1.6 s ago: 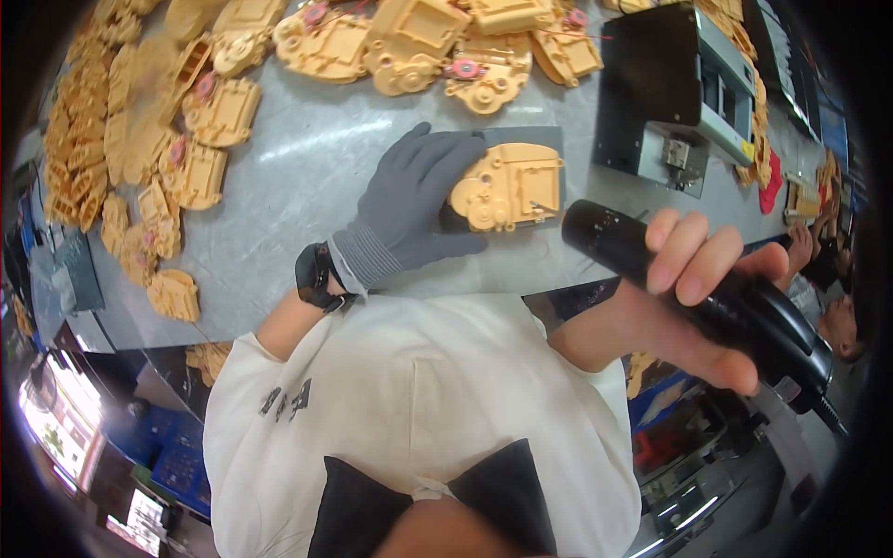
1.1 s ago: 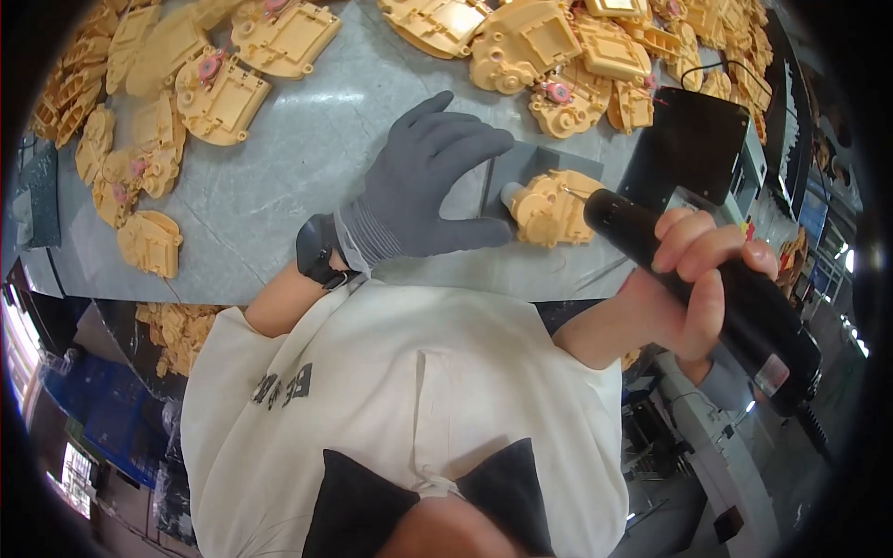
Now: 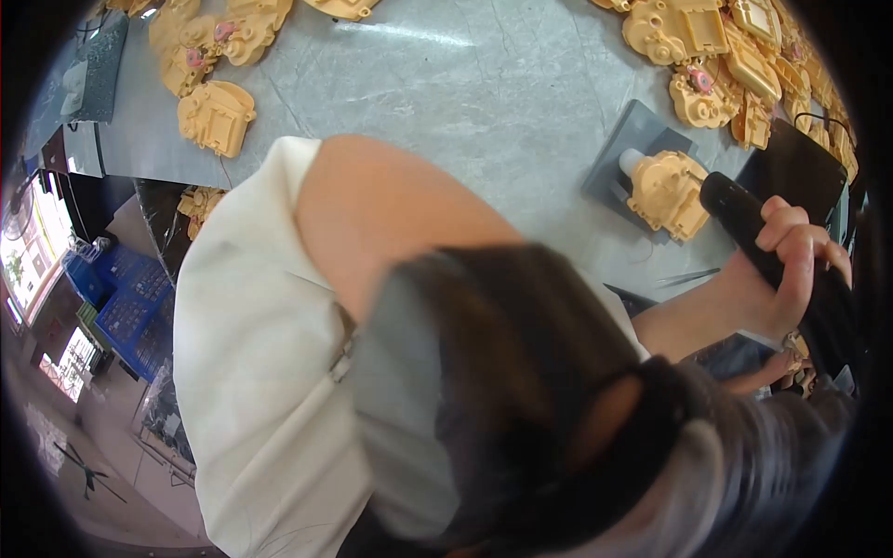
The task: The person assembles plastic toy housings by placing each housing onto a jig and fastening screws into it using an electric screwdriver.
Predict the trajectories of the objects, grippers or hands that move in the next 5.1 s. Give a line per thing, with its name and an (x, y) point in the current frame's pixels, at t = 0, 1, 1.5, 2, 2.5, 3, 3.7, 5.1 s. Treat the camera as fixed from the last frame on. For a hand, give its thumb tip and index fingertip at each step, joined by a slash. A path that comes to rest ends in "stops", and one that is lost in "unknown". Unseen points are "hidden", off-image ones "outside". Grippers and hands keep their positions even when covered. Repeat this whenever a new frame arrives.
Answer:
black electric screwdriver: (781, 258) (737, 397) (769, 348) (719, 335) (738, 362) (778, 411) (797, 355) (765, 364)
yellow plastic toy housing: (670, 194) (692, 201) hidden hidden hidden hidden hidden hidden
yellow plastic toy housing: (215, 116) (215, 116) (215, 116) (637, 197) (679, 206) (713, 216) (642, 203) (670, 205)
gray assembly jig: (639, 170) (639, 170) (639, 170) (639, 170) hidden hidden (629, 184) (665, 176)
left hand: (596, 309)/(626, 280) (641, 205)/(665, 164) (212, 185)/(170, 200) (577, 189)/(622, 148) (697, 232)/(744, 207) (697, 230)/(734, 184) (587, 216)/(663, 180) (612, 222)/(673, 178)
right hand: (801, 259)/(824, 253) (751, 433)/(773, 426) (787, 375)/(808, 361) (727, 329)/(755, 317) (728, 329)/(756, 317) (793, 420)/(804, 421) (804, 341)/(821, 344) (756, 357)/(800, 355)

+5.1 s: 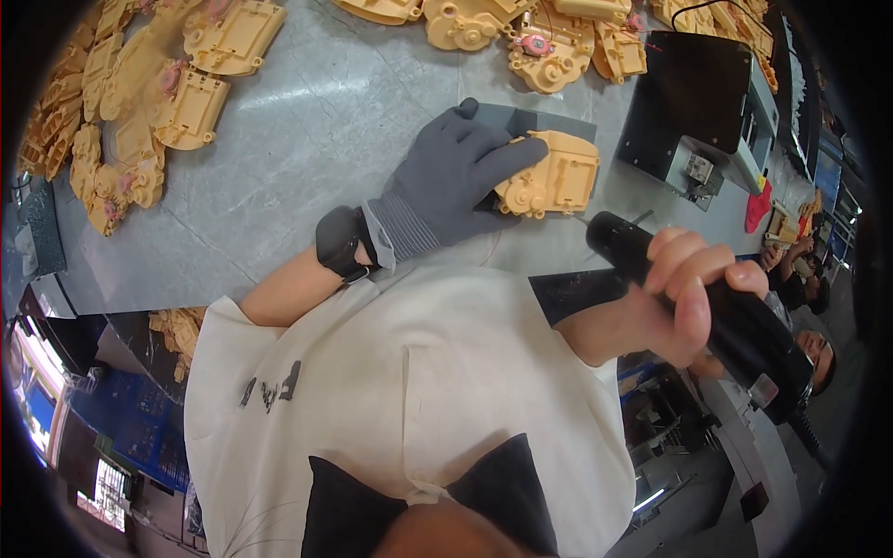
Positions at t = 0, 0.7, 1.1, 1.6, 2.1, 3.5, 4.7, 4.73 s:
black electric screwdriver: (705, 304) (704, 313) (770, 266) (674, 335) (644, 324) (715, 302) (720, 219) (720, 219)
right hand: (689, 300)/(748, 275) (707, 323)/(754, 307) (772, 247)/(791, 239) (642, 358)/(717, 337) (591, 319)/(671, 301) (707, 321)/(782, 293) (707, 204)/(765, 146) (708, 202)/(765, 145)

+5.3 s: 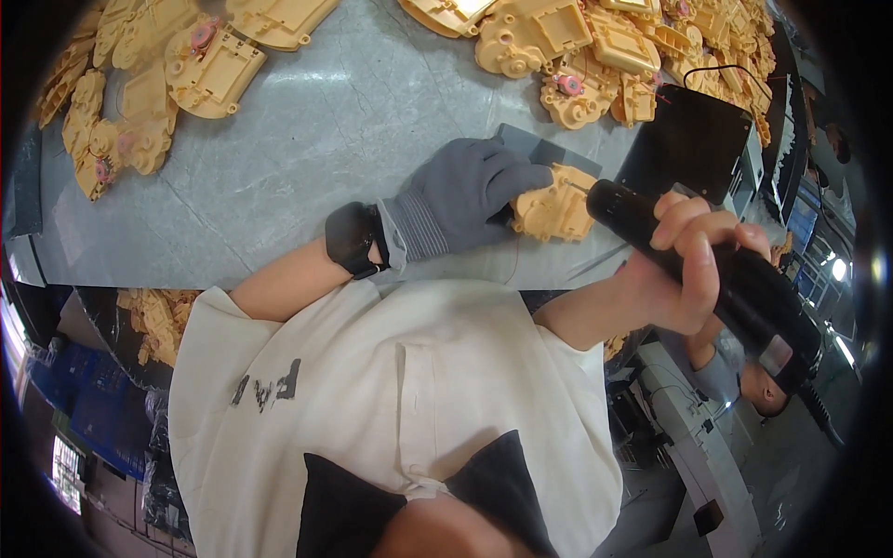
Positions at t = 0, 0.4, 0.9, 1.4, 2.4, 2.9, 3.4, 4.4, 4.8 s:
black electric screwdriver: (712, 272) (709, 272) (701, 287) (695, 273) (674, 345) (684, 308) (649, 303) (644, 285) (644, 283)
yellow plastic toy housing: (555, 204) (555, 204) (557, 206) (556, 206) (574, 223) hidden hidden hidden hidden
yellow plastic toy housing: (530, 36) (530, 36) (530, 36) (530, 36) (530, 36) (530, 36) (523, 46) (502, 252) (559, 223)
left hand: (512, 229)/(544, 175) (514, 230)/(544, 176) (511, 228)/(544, 177) (512, 228)/(544, 179) (549, 222)/(559, 144) (143, 343)/(136, 353) (510, 77)/(571, 22) (465, 285)/(532, 244) (546, 220)/(596, 200)
right hand: (700, 252)/(755, 222) (699, 258)/(751, 226) (689, 261)/(747, 251) (689, 252)/(737, 234) (697, 361)/(717, 349) (698, 307)/(720, 293) (652, 293)/(674, 277) (645, 276)/(668, 254) (642, 268)/(664, 249)

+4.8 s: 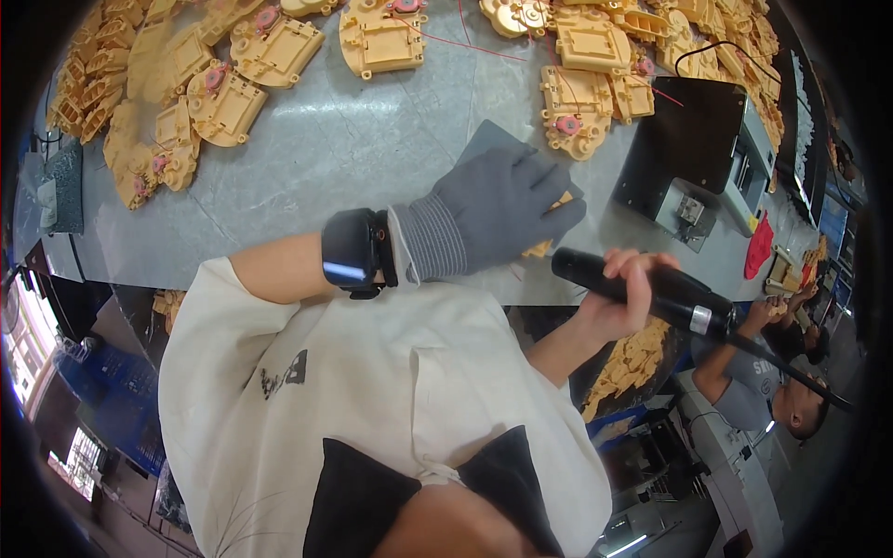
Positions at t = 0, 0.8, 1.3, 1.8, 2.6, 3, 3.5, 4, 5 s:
black electric screwdriver: (645, 290) (704, 367) (740, 353) (658, 288) (594, 219) (599, 227) (672, 288) (714, 302) (591, 242)
yellow plastic toy housing: (544, 230) (529, 191) (547, 222) (547, 222) (493, 240) (508, 249) (479, 269) stops
gray assembly jig: (505, 160) (523, 204) (504, 218) (484, 234) stops
left hand: (534, 229)/(581, 204) (536, 232)/(570, 151) (562, 233)/(612, 182) (463, 54)/(533, 99) (400, 46)/(506, 73) (148, 57)/outside (271, 53)/(471, 0) outside unknown
right hand: (641, 273)/(666, 252) (721, 370)/(749, 358) (750, 348)/(776, 338) (602, 289)/(644, 206) (551, 246)/(556, 214) (562, 248)/(565, 222) (598, 278)/(641, 235) (570, 270)/(666, 196) (427, 205)/(521, 150)

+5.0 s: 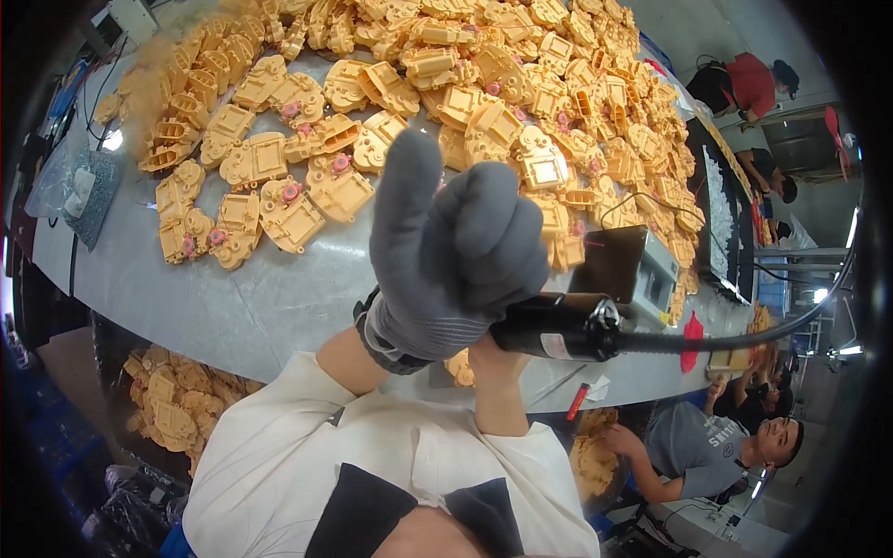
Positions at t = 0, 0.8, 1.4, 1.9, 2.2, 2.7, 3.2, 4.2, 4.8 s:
black electric screwdriver: (541, 326) (564, 320) (554, 322) (549, 304) (529, 289) (639, 399) (680, 399) (679, 354) (616, 366)
yellow plastic toy housing: (462, 367) (462, 367) (462, 367) (462, 367) (462, 367) (462, 367) (503, 350) (512, 328) (512, 322)
left hand: (371, 140)/(487, 219) (367, 202)/(534, 100) (406, 113)/(514, 100) (436, 115)/(512, 114) (477, 100)/(539, 86) (501, 281)/(487, 250) (486, 374)/(513, 323) (484, 358)/(505, 300) (489, 354)/(503, 290)
right hand: (455, 313)/(507, 285) (500, 295)/(554, 277) (488, 299)/(537, 279) (487, 309)/(526, 273) (470, 304)/(501, 265) (656, 402)/(681, 367) (692, 383)/(711, 373) (677, 334)/(695, 327) (617, 372)/(659, 339)

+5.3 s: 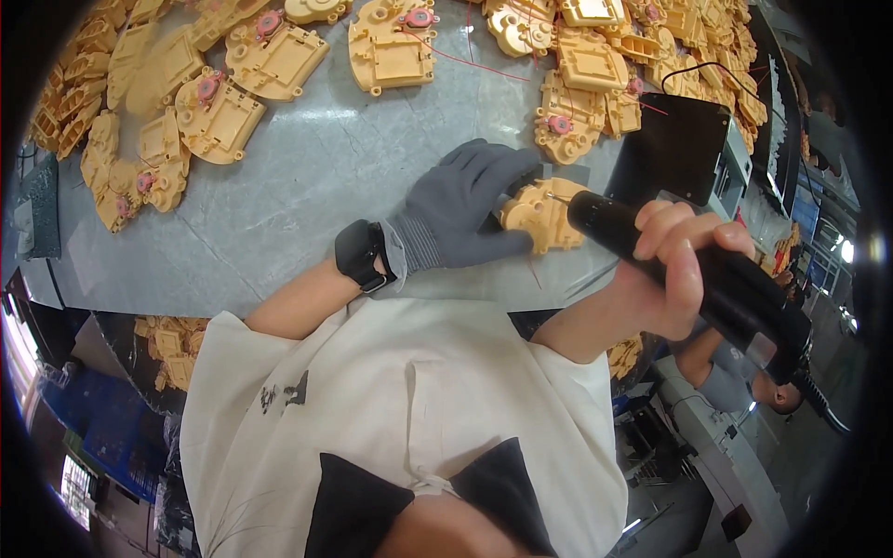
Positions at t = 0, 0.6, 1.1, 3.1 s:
yellow plastic toy housing: (547, 215) (544, 215) (542, 213) (408, 340)
right hand: (684, 258)/(739, 228) (680, 250)/(731, 218) (671, 257)/(730, 222) (487, 322)/(496, 288)

